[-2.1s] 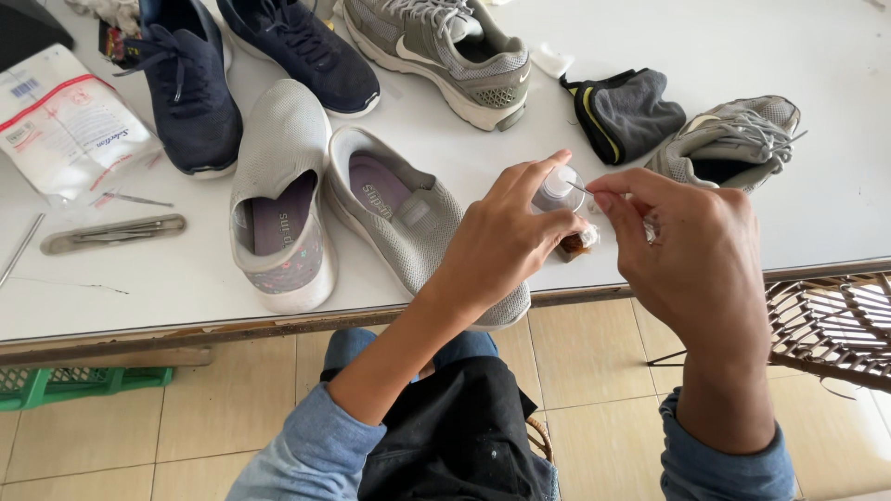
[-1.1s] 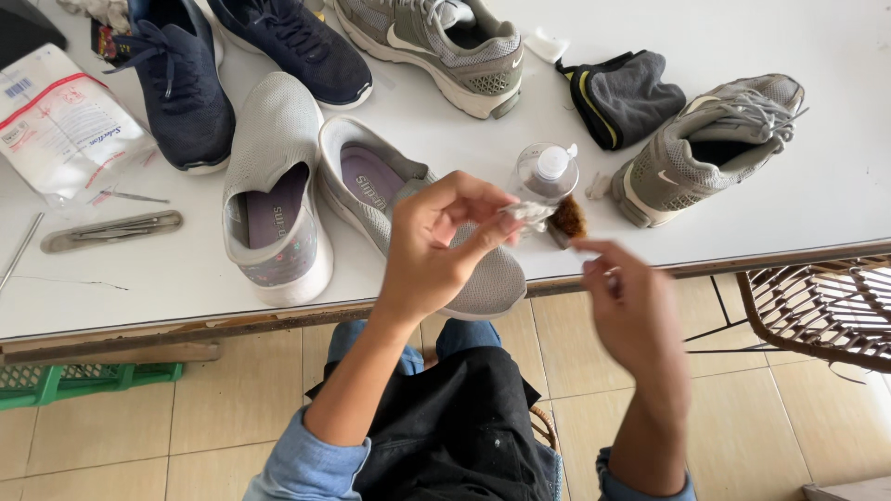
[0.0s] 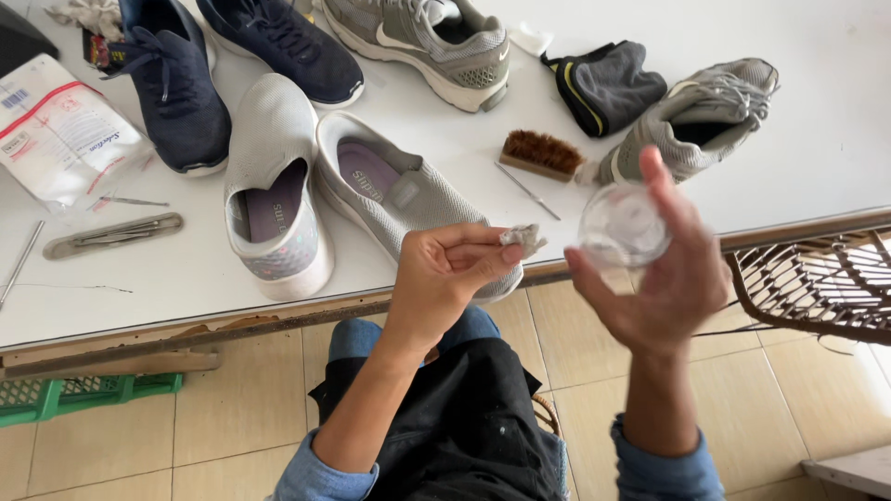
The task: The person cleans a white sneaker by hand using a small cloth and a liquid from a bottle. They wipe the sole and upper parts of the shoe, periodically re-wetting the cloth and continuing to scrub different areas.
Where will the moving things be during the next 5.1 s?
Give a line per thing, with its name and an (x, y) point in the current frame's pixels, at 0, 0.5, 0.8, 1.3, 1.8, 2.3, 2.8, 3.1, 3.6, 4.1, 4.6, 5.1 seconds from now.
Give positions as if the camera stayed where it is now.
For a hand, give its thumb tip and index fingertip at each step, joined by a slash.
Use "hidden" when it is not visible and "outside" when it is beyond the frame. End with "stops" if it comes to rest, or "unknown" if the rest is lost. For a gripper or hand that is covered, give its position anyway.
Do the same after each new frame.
grey slip-on sneaker with white sole: (411, 202) (411, 202) (411, 202) (411, 202) (411, 202) (411, 202) (411, 202) (404, 202) outside outside outside outside
small white cloth wad: (522, 238) (564, 305) (553, 327) (537, 363) (528, 377) (527, 373) (545, 361) (587, 342) (575, 401) outside outside hidden
clear plastic bottle: (622, 227) (665, 327) (643, 332) (594, 359) (596, 217) (565, 191) (562, 193) (562, 193) (562, 193) hidden hidden hidden
left hand: (524, 266)/(520, 245) (561, 332)/(569, 310) (533, 340)/(538, 348) (548, 389)/(542, 374) (532, 395)/(529, 379) (519, 386)/(514, 375) (526, 379)/(542, 320) (481, 326)/(527, 237) outside/(437, 463) outside/(464, 486) outside outside/(486, 497)
right hand: (573, 254)/(656, 198) (598, 307)/(571, 308) (555, 335)/(536, 326) (560, 368)/(556, 366) (559, 225)/(643, 188) (529, 215)/(604, 160) (539, 371)/(547, 359) (588, 359)/(597, 344) (570, 417)/(581, 405) outside outside outside

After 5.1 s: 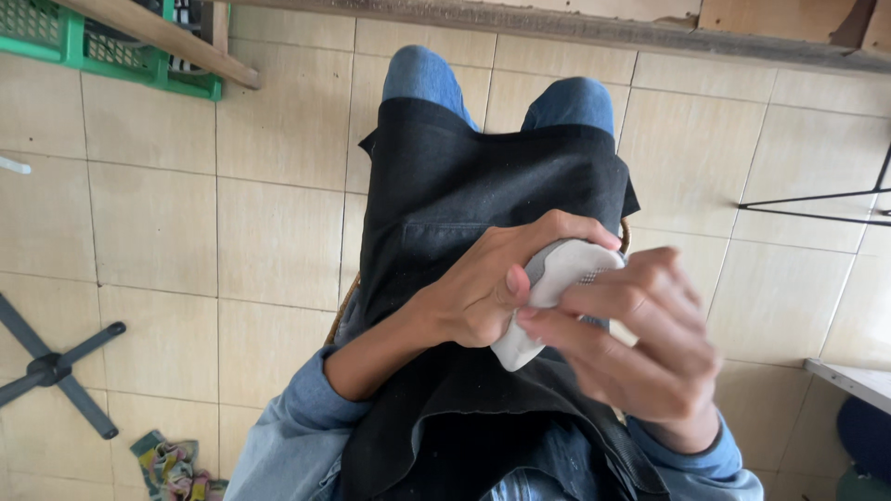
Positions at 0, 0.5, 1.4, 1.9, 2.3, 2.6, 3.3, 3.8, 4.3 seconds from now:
grey slip-on sneaker with white sole: (554, 292) (537, 289) (543, 227) (541, 227) (538, 224) (526, 240) (510, 213) (497, 203) (464, 215)
small white cloth wad: hidden hidden hidden (507, 325) (516, 247) (523, 194) hidden hidden hidden
left hand: (515, 286)/(611, 256) (509, 283)/(602, 263) (527, 202)/(591, 206) (526, 175)/(583, 180) (530, 162)/(584, 172) (537, 148)/(589, 161) (518, 136)/(530, 152) (480, 128)/(484, 148) (420, 126)/(432, 150)
right hand: (533, 310)/(535, 321) (585, 266)/(565, 266) (519, 307)/(507, 315) (522, 296)/(504, 304) (511, 286)/(504, 292) (532, 191)/(536, 201) (496, 237)/(501, 237) (489, 307)/(485, 316) (484, 308)/(483, 308)

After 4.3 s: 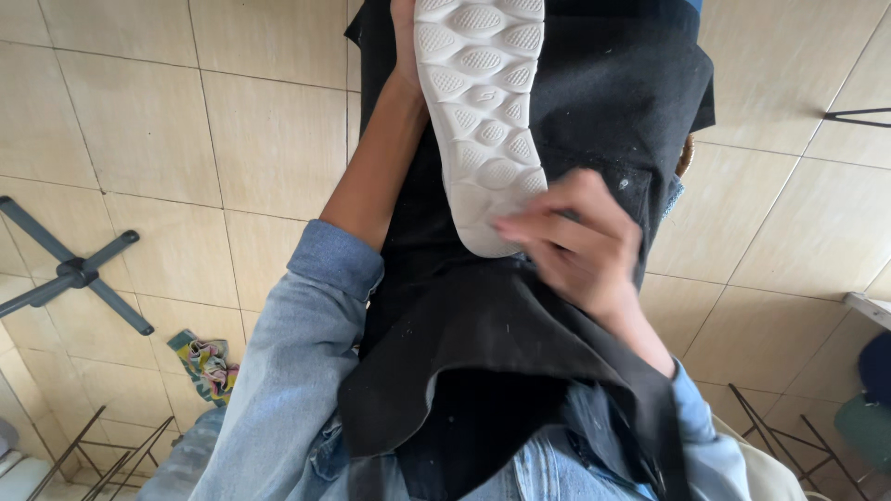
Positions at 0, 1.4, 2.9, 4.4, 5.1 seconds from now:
grey slip-on sneaker with white sole: (484, 111) (485, 127) (497, 104) (497, 131) (481, 105)
small white cloth wad: hidden (530, 217) (553, 150) hidden (626, 129)
left hand: outside/(445, 11) (422, 56)/(514, 27) (462, 128)/(548, 2) (486, 184)/(518, 27) (415, 107)/outside
right hand: (503, 241)/(501, 240) (543, 223)/(543, 225) (550, 172)/(563, 176) (572, 164)/(551, 179) (621, 148)/(630, 137)

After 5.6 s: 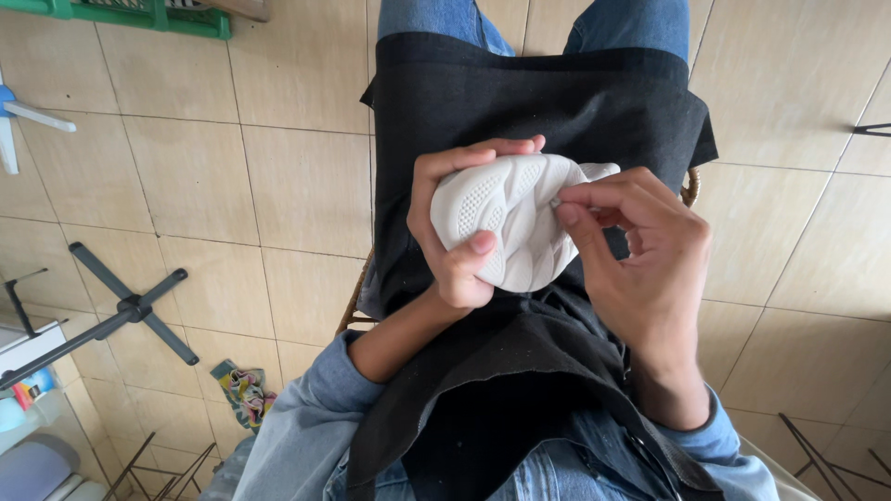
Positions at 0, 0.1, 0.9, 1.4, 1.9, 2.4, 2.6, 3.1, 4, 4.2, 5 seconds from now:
grey slip-on sneaker with white sole: (512, 220) (512, 219) (541, 215) (575, 228) (581, 228) (579, 229) (576, 228) (579, 228) (562, 249) stops
small white cloth wad: (560, 206) (561, 203) (597, 251) (630, 229) (636, 217) (642, 215) hidden hidden (595, 232) (558, 266) (610, 218)
left hand: (490, 241)/(489, 167) (491, 236)/(492, 164) (528, 171)/(600, 138) (591, 174)/(641, 160) (605, 174)/(650, 161) (597, 172)/(644, 157) (589, 179)/(644, 161) (595, 176)/(639, 156) (553, 184)/(613, 173) (548, 179)/(608, 169) (546, 185)/(607, 171)
right hand: (566, 212)/(561, 203) (571, 202)/(563, 200) (618, 245)/(609, 257) (632, 232)/(616, 238) (643, 235)/(627, 236) (639, 226)/(637, 235) (642, 241)/(639, 253) (606, 225)/(639, 244) (598, 240)/(599, 245) (576, 266)/(565, 275) (635, 215)/(622, 236)

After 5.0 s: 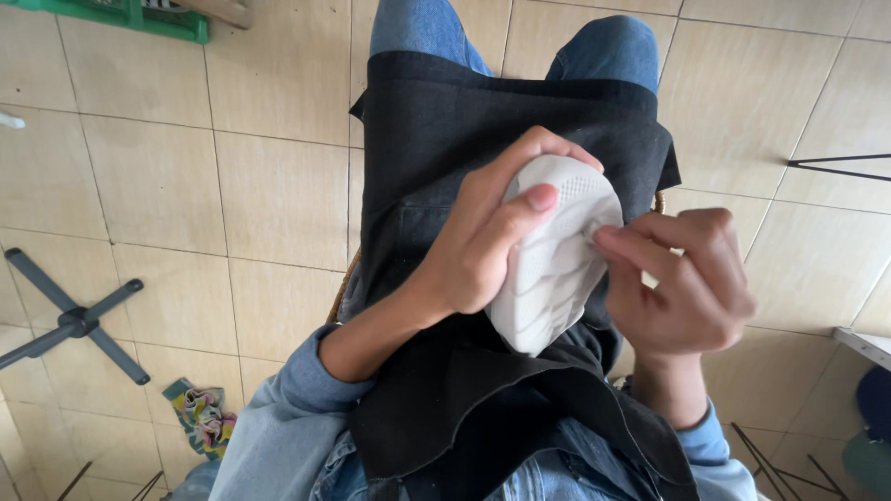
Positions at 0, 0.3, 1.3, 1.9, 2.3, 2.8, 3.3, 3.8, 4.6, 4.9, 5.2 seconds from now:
grey slip-on sneaker with white sole: (554, 253) (557, 256) (546, 264) (545, 267) (544, 260) (544, 260) (540, 253) (573, 264) (619, 245) (627, 208) (612, 166)
small white cloth wad: (594, 230) (563, 271) (592, 227) (599, 230) (598, 227) (621, 227) (601, 249) (641, 226) (652, 198) (591, 221) (562, 251)
left hand: (549, 195)/(596, 185) (557, 202)/(604, 193) (539, 212)/(594, 199) (526, 216)/(578, 202) (531, 217)/(584, 201) (521, 215)/(582, 208) (522, 211)/(580, 200) (539, 221)/(604, 209) (606, 259)/(655, 194) (587, 176)/(670, 160) (635, 173)/(664, 104)
right hand: (616, 227)/(605, 246) (578, 266)/(568, 285) (623, 217)/(603, 243) (611, 222)/(605, 243) (619, 222)/(605, 237) (626, 225)/(630, 238) (617, 265)/(613, 256) (652, 241)/(653, 240) (672, 207)/(659, 208) (607, 226)/(602, 229) (586, 268)/(581, 258)

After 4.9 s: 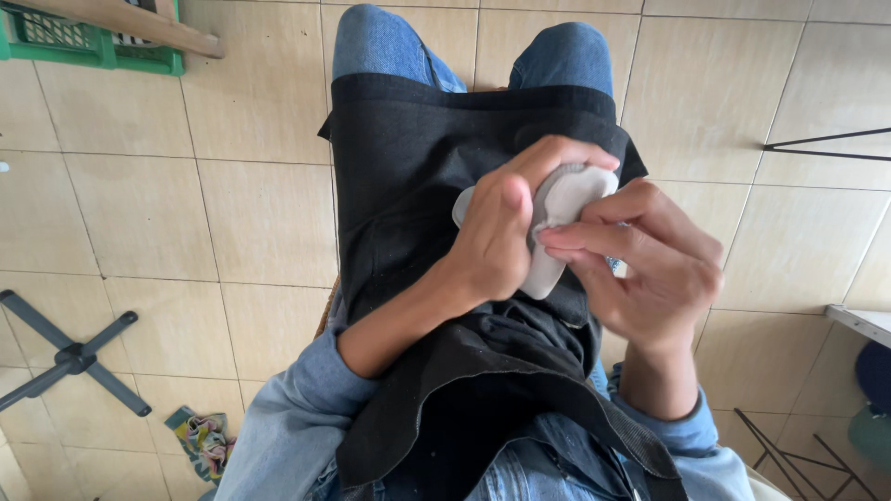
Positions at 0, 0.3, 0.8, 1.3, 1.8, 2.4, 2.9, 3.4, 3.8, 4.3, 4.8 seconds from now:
grey slip-on sneaker with white sole: (564, 223) (553, 181) (504, 321) (471, 316) (454, 337) (454, 316) (460, 299) (464, 295) (456, 293) (492, 282) (536, 301)
small white cloth wad: (540, 234) (520, 263) (544, 164) (513, 285) (467, 371) hidden hidden hidden (416, 411) (585, 333) (547, 358)
left hand: (511, 200)/(610, 172) (568, 189)/(599, 118) (519, 220)/(570, 203) (483, 200)/(513, 210) (487, 302)/(497, 203) (474, 254)/(470, 195) (469, 229)/(476, 170) (499, 215)/(499, 212) (490, 270)/(470, 216) (469, 388)/(522, 272) (494, 365)/(543, 262)
right hand: (555, 238)/(551, 241) (544, 278)/(538, 269) (556, 169)/(556, 163) (512, 303)/(515, 302) (473, 381)/(472, 381) (459, 393)/(460, 391) (460, 344)/(456, 354) (462, 338)/(463, 334) (429, 425)/(424, 421) (608, 340)/(600, 347) (573, 380)/(570, 373)

